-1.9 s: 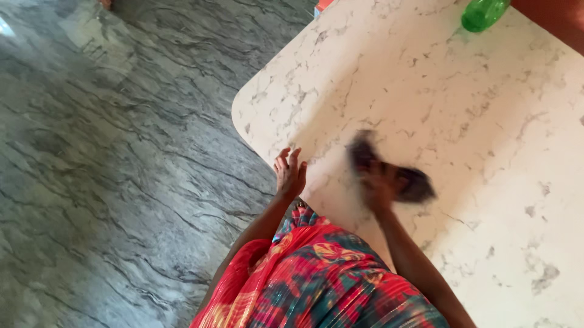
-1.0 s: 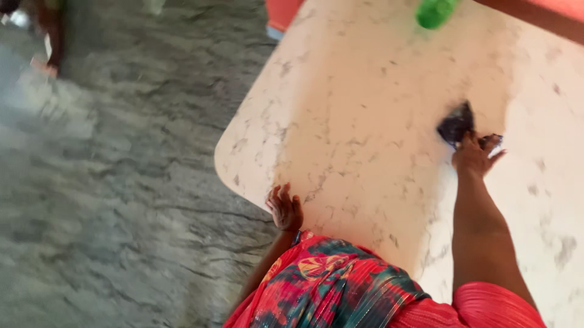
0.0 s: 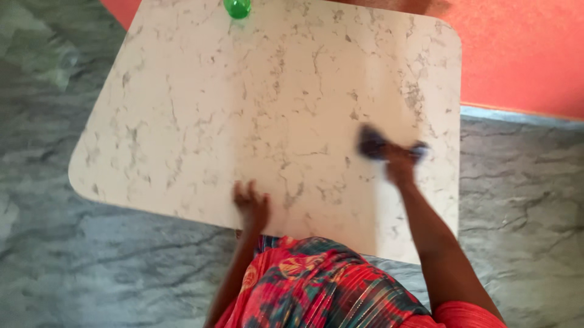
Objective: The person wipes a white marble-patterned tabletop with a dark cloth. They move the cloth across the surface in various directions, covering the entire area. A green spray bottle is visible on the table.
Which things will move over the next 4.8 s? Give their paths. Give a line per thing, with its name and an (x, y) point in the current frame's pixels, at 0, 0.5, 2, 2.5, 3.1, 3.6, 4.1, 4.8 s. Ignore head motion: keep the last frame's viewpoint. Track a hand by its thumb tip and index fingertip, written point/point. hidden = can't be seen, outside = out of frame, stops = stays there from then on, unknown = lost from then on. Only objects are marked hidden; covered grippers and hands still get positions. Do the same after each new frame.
dark cloth: (388, 148) (384, 156) (408, 234) (450, 105) (373, 136) (456, 46) (411, 143) (400, 230)
left hand: (267, 196)/(251, 181) (326, 226)/(312, 206) (389, 224)/(381, 216) (402, 212)/(391, 204) (414, 211)/(400, 205) (411, 210)/(398, 203) (410, 209)/(398, 202) (378, 214)/(377, 207)
right hand: (382, 158)/(383, 146) (372, 169)/(368, 153) (415, 242)/(406, 226) (447, 107)/(449, 93) (387, 140)/(376, 138) (449, 60)/(448, 44) (413, 165)/(401, 154) (428, 233)/(427, 225)

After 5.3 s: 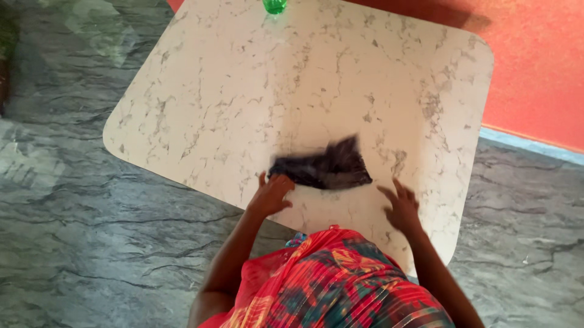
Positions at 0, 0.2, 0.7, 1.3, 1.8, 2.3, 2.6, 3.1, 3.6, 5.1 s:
dark cloth: (323, 169) (322, 163) (320, 160) (224, 159) (344, 182) (340, 195) (347, 168) (347, 170) (334, 190) (312, 178)
left hand: (291, 199)/(293, 187) (303, 186)/(305, 178) (344, 175)/(345, 155) (252, 152)/(244, 141) (372, 212)/(380, 196) (313, 195)/(309, 187) (305, 171)/(296, 160) (354, 175)/(361, 167) (340, 194)/(331, 180) (320, 201)/(325, 188)
right hand: (385, 209)/(383, 189) (387, 219)/(393, 199) (396, 215)/(403, 197) (392, 211)/(399, 194) (390, 209)/(400, 189) (369, 186)/(373, 181) (383, 177)/(390, 161) (400, 228)/(397, 213) (370, 199)/(370, 185) (347, 195)/(364, 179)

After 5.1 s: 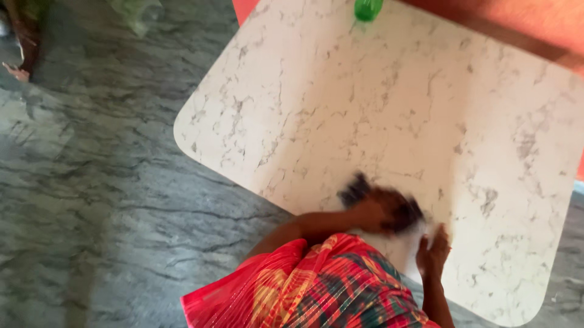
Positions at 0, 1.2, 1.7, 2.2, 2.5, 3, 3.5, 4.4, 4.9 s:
dark cloth: (381, 204) (323, 175) (369, 206) (465, 237) (463, 253) (355, 211) (400, 189) (265, 136) (246, 104)
left hand: (388, 230)/(395, 218) (335, 194)/(330, 185) (352, 235)/(352, 213) (343, 247)/(349, 217) (347, 245)/(353, 216) (331, 211)/(333, 188) (259, 150)/(254, 137) (242, 142)/(230, 126) (239, 145)/(228, 128)
right hand: (422, 232)/(442, 219) (417, 224)/(434, 215) (375, 220)/(364, 204) (465, 259)/(481, 237) (448, 272)/(445, 237) (326, 232)/(324, 212) (377, 178)/(403, 169) (243, 158)/(236, 146) (223, 102)/(229, 95)

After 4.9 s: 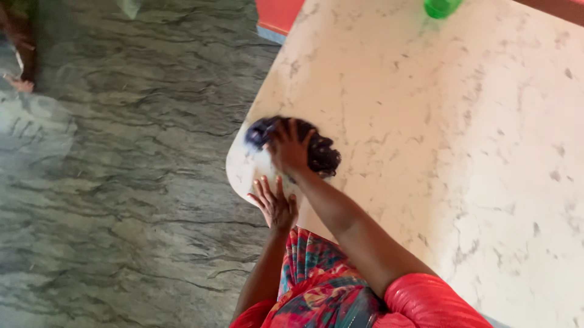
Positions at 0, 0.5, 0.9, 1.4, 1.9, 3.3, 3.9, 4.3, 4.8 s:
dark cloth: (294, 146) (464, 192) (490, 229) (362, 227) (509, 254) (531, 282) (440, 236) (439, 235) (396, 209)
left hand: (293, 195)/(278, 177) (293, 190)/(280, 174) (296, 189)/(285, 173) (304, 196)/(293, 180) (372, 243)/(364, 220) (376, 248)/(357, 225) (430, 247)/(437, 241) (455, 266)/(463, 238) (404, 211)/(401, 188)
right hand: (269, 148)/(273, 136) (446, 172)/(459, 168) (454, 207)/(468, 201) (336, 249)/(339, 223) (485, 246)/(509, 235) (518, 286)/(552, 261) (408, 243)/(413, 213) (468, 261)/(499, 242) (459, 253)/(482, 236)

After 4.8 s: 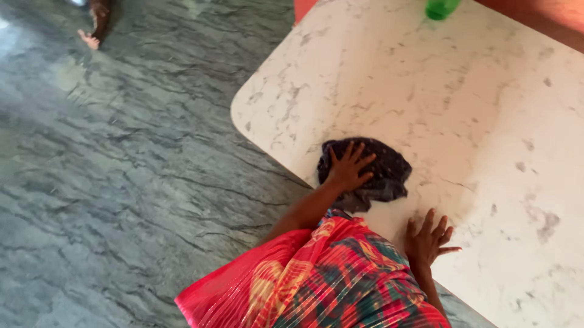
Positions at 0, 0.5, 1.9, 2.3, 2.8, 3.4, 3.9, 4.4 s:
dark cloth: (364, 172) (292, 127) (301, 140) (364, 198) (422, 221) (487, 278) (524, 281) outside
left hand: (371, 175)/(373, 154) (298, 121)/(292, 103) (320, 158)/(332, 136) (368, 226)/(384, 217) (434, 247)/(457, 238) (444, 264)/(460, 254) (438, 259)/(450, 242) (434, 257)/(444, 238)
right hand: (409, 219)/(433, 208) (398, 216)/(418, 206) (392, 227)/(413, 227) (385, 227)/(404, 220) (465, 274)/(473, 268) (463, 268)/(485, 262) (509, 258)/(531, 253) (582, 268)/outside

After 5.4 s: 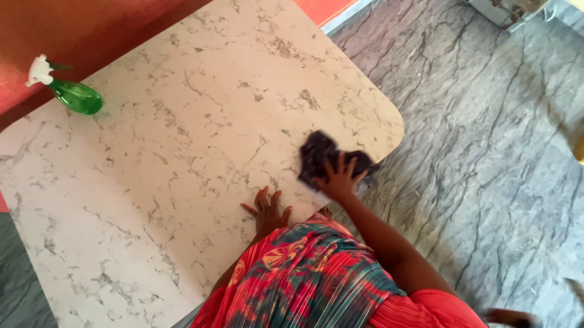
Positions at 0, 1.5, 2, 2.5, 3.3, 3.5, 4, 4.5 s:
dark cloth: (336, 167) (310, 163) (267, 121) (201, 126) (224, 143) (266, 104) (331, 107) (302, 140)
left hand: (290, 208)/(278, 192) (266, 205)/(248, 198) (234, 204)/(216, 200) (229, 200)/(211, 194) (228, 208)/(219, 211) (227, 210)/(219, 212) (232, 209)/(223, 212) (288, 188)/(283, 173)
right hand: (313, 181)/(325, 159) (289, 178)/(286, 154) (244, 129)/(247, 107) (173, 156)/(171, 131) (233, 172)/(209, 146) (259, 132)/(247, 99) (319, 138)/(319, 96) (299, 187)/(271, 158)

